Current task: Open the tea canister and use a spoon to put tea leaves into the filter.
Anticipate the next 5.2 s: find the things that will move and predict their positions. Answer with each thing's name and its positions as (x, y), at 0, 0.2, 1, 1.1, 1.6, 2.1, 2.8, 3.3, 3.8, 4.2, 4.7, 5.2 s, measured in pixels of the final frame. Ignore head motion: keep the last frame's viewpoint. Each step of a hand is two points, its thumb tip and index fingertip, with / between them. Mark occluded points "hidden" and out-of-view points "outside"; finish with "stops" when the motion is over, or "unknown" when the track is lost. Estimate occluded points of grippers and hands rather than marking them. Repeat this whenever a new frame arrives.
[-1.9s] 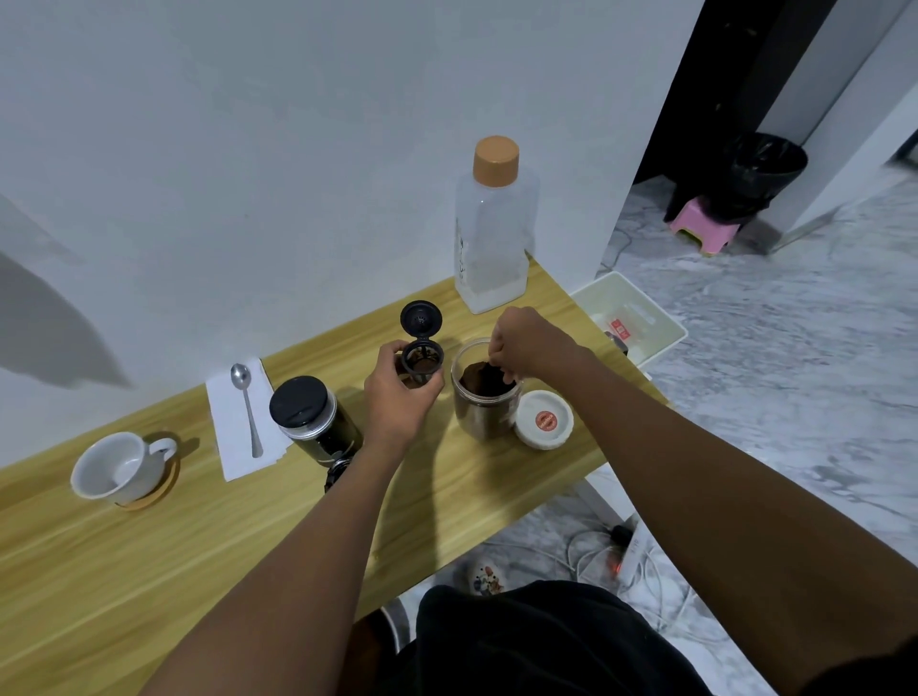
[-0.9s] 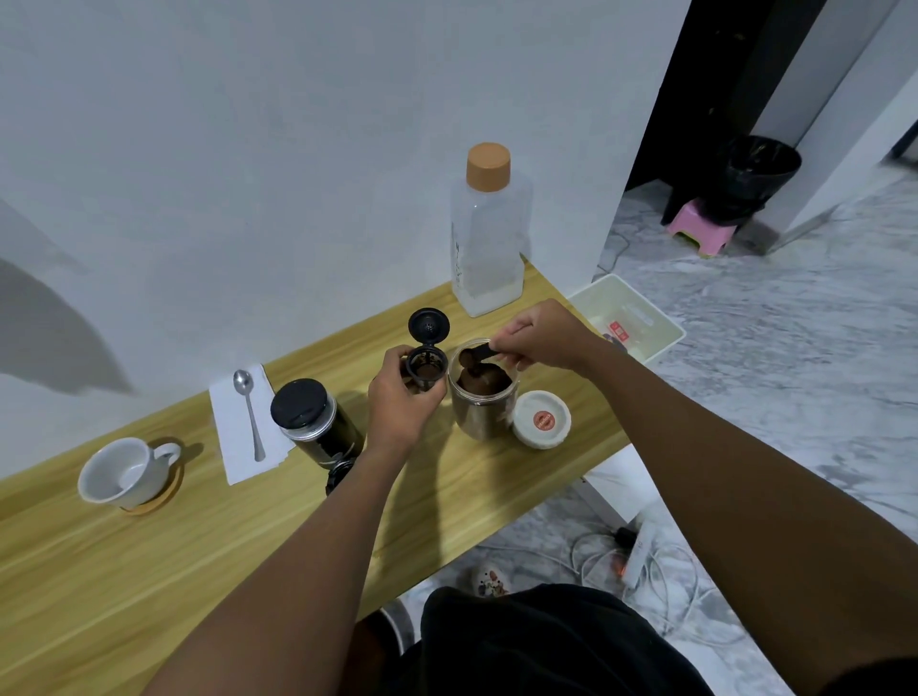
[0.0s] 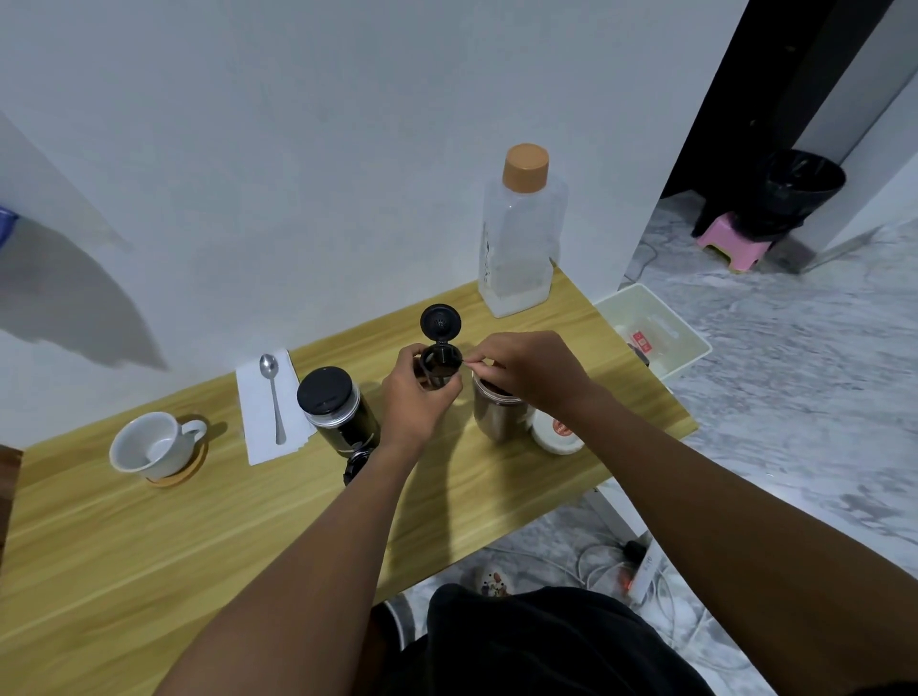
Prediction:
small black scoop: (449, 360) (451, 359) (510, 384) (509, 385) hidden hidden hidden hidden hidden hidden hidden hidden
small black filter pod with hinged lid: (440, 362) (442, 362) (440, 363) (440, 361) (436, 355) (414, 352) (399, 354) (381, 429) (366, 457) (360, 473) (364, 475) (368, 475)
black filter holder base: (357, 465) (357, 465) (357, 465) (357, 465) (357, 465) (357, 465) (357, 465) (357, 465) (345, 484) (348, 486) (350, 486) (364, 485)
left hand: (459, 377)/(437, 354) (459, 377)/(437, 354) (461, 378)/(437, 354) (459, 377)/(436, 353) (454, 371)/(430, 349) (434, 360)/(423, 341) (427, 364)/(414, 343) (335, 469)/(314, 460) (394, 476)/(357, 480) (386, 501)/(358, 468) (386, 498)/(356, 465) (349, 476)/(353, 470)
right hand: (479, 358)/(479, 361) (480, 360)/(484, 359) (506, 362)/(505, 366) (499, 363)/(499, 360) (444, 300)/(436, 319) (421, 351)/(414, 351) (397, 357)/(399, 363) (377, 449)/(373, 425) (376, 476)/(361, 446) (374, 489)/(349, 445) (373, 492)/(354, 451) (372, 458)/(374, 452)

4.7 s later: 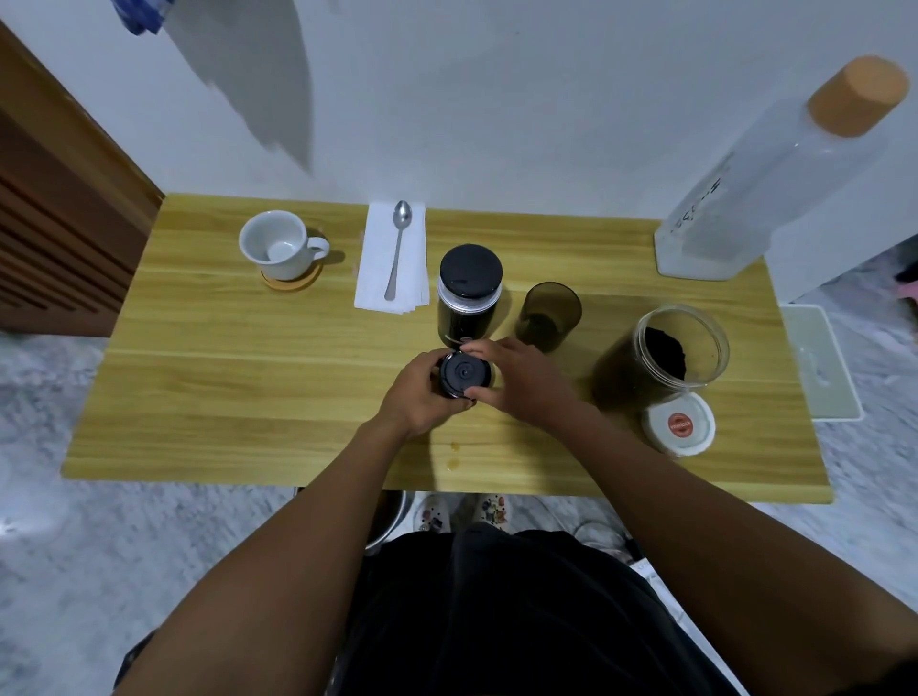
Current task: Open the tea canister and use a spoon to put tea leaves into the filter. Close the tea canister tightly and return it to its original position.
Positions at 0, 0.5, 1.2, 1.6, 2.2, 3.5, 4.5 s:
clear tea canister: (661, 360) (661, 360) (661, 360) (661, 360) (661, 360) (665, 379) (641, 397)
white canister lid with red sticker: (678, 423) (678, 423) (678, 423) (678, 423) (678, 423) (779, 348) (675, 332)
left hand: (473, 404)/(454, 357) (446, 366)/(451, 362) (446, 363)/(445, 363) (463, 379)/(448, 362) (523, 388)/(515, 381) (685, 412)/(653, 319) (659, 401)/(666, 330)
right hand: (466, 394)/(463, 345) (475, 360)/(477, 353) (476, 363)/(481, 360) (474, 361)/(479, 353) (526, 389)/(525, 377) (739, 354)/(816, 334) (651, 363)/(700, 283)

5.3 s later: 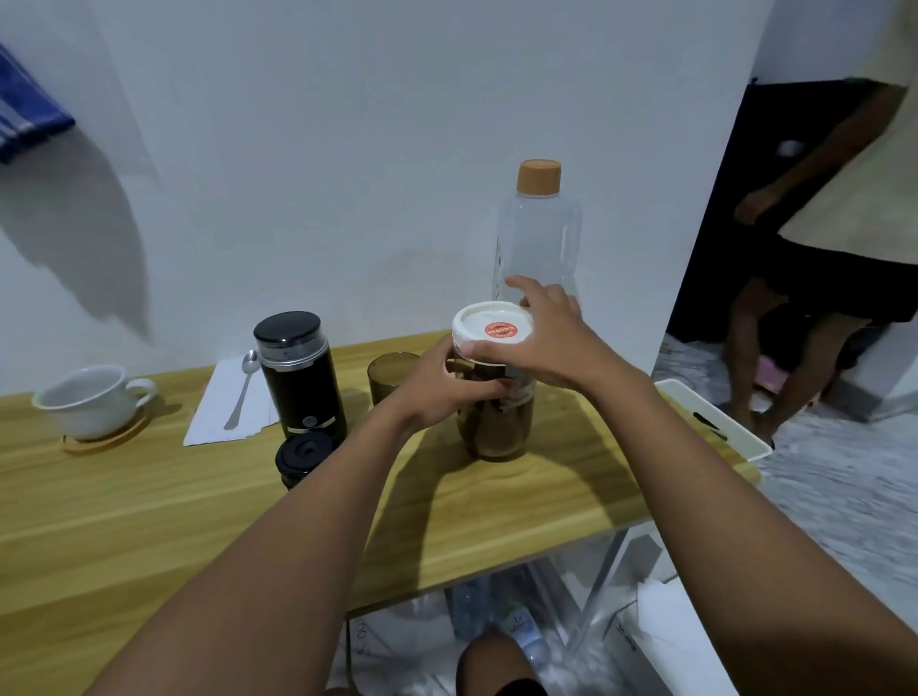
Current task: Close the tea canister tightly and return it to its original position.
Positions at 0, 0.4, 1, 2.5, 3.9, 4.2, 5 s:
clear tea canister: (495, 396) (497, 396) (495, 396) (498, 397) (499, 396) (495, 364) (453, 303)
white canister lid with red sticker: (493, 324) (499, 328) (499, 328) (500, 330) (502, 329) (497, 301) (451, 257)
left hand: (510, 388)/(492, 339) (512, 388)/(492, 336) (513, 388)/(494, 336) (514, 393)/(489, 336) (525, 389)/(492, 331) (515, 359)/(485, 308) (464, 296)/(433, 266)
right hand: (465, 349)/(503, 278) (482, 355)/(518, 283) (486, 354)/(526, 282) (488, 369)/(528, 310) (519, 451)/(538, 376) (474, 398)/(510, 348) (437, 330)/(468, 290)

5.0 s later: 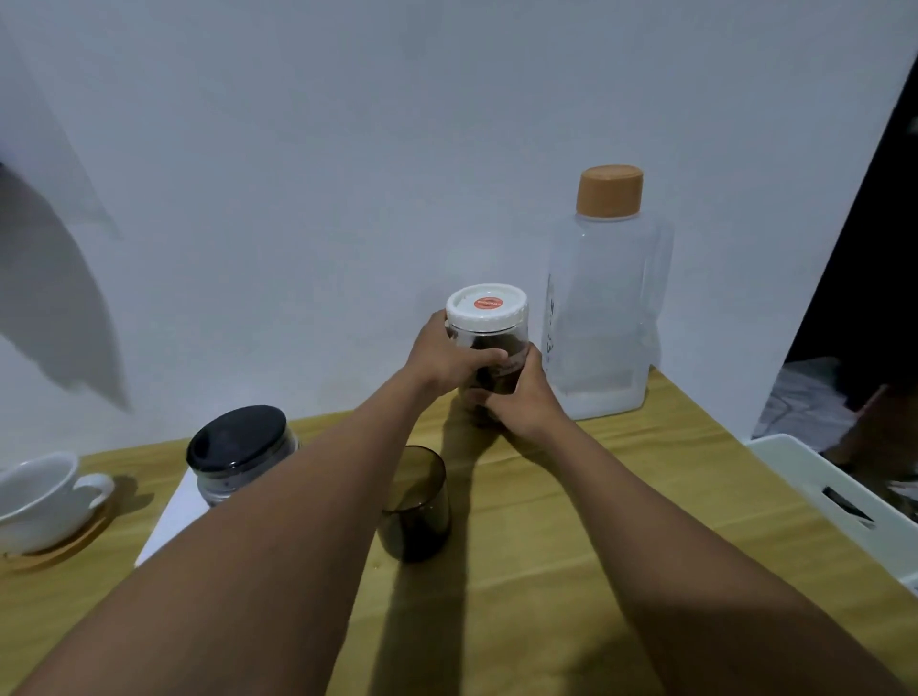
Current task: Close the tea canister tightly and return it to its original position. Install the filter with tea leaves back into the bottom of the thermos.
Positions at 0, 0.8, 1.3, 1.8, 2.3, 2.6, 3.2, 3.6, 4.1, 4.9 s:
small black filter pod with hinged lid: (244, 646) (244, 646) (244, 646) (255, 635) (260, 567) hidden hidden hidden hidden hidden
black filter holder base: outside outside outside outside (238, 645) (176, 632) (166, 599) (152, 617) (158, 598) (99, 653)
clear tea canister: (489, 363) (478, 388) (474, 399) stops
white canister lid with red sticker: (486, 304) (477, 318) (470, 323) stops
black thermos with clear top: (247, 462) (247, 462) (247, 462) (274, 486) (165, 437) (112, 426) (62, 389) (58, 391) (37, 383) (47, 367)
left hand: (503, 357)/(464, 313) (396, 377)/(374, 286) (265, 505)/(180, 447) (324, 505)/(273, 478) (195, 436)/(209, 409) (124, 426)/(177, 404) (59, 388)/(156, 371) (55, 387)/(151, 369) (35, 376)/(138, 364) (18, 367)/(130, 339)
right hand: (469, 397)/(510, 341) (438, 399)/(464, 352) (274, 661)/(305, 559) outside/(291, 576) (255, 634)/(323, 533) (207, 600)/(265, 497) (265, 490)/(213, 509) (267, 486)/(183, 539) (269, 471)/(199, 520) (208, 506)/(169, 523)

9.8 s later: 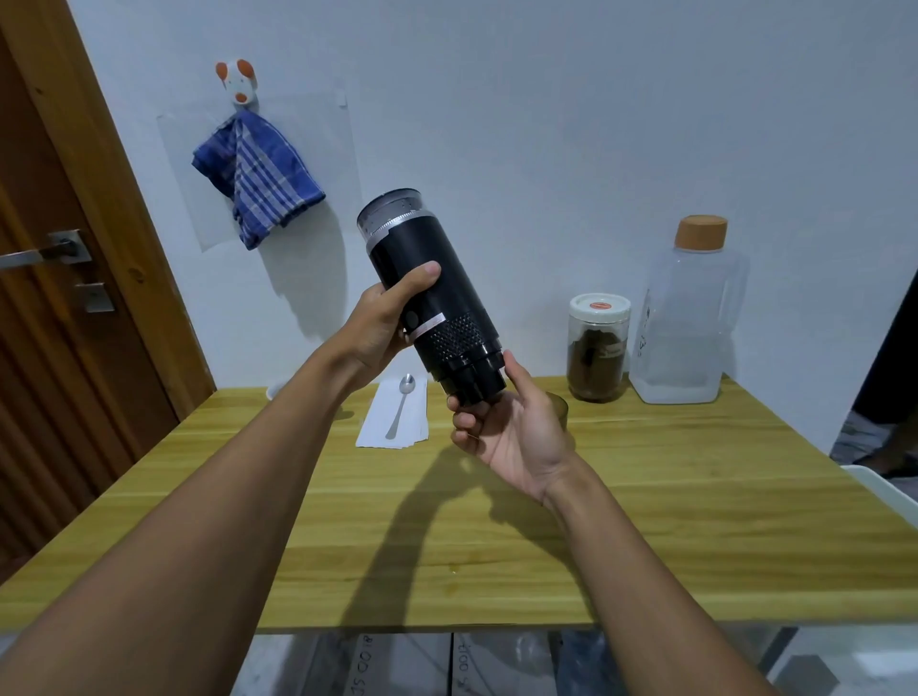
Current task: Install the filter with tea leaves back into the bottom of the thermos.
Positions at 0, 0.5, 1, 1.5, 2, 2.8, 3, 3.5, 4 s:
black filter holder base: (475, 379) (475, 377) (478, 383) (487, 385) (479, 358) hidden hidden hidden hidden
black thermos with clear top: (426, 281) (422, 280) (423, 293) (439, 295) (430, 266) (432, 250) (430, 256) (440, 268) (458, 307)
translucent brown cup: (555, 410) (555, 410) (555, 410) (539, 422) (488, 400) (474, 386) (474, 387) (469, 392) (480, 412)
left hand: (439, 271)/(448, 281) (440, 273)/(440, 275) (444, 283)/(442, 289) (464, 287)/(454, 285) (453, 260)/(448, 261) (456, 253)/(455, 248) (455, 254)/(451, 251) (472, 258)/(461, 252) (491, 307)/(473, 287)
right hand: (492, 352)/(440, 383) (480, 356)/(444, 371) (491, 359)/(452, 385) (506, 443)/(561, 409) (473, 417)/(488, 373) (468, 387)/(463, 366) (462, 388)/(464, 365) (455, 393)/(465, 371) (457, 414)/(475, 380)

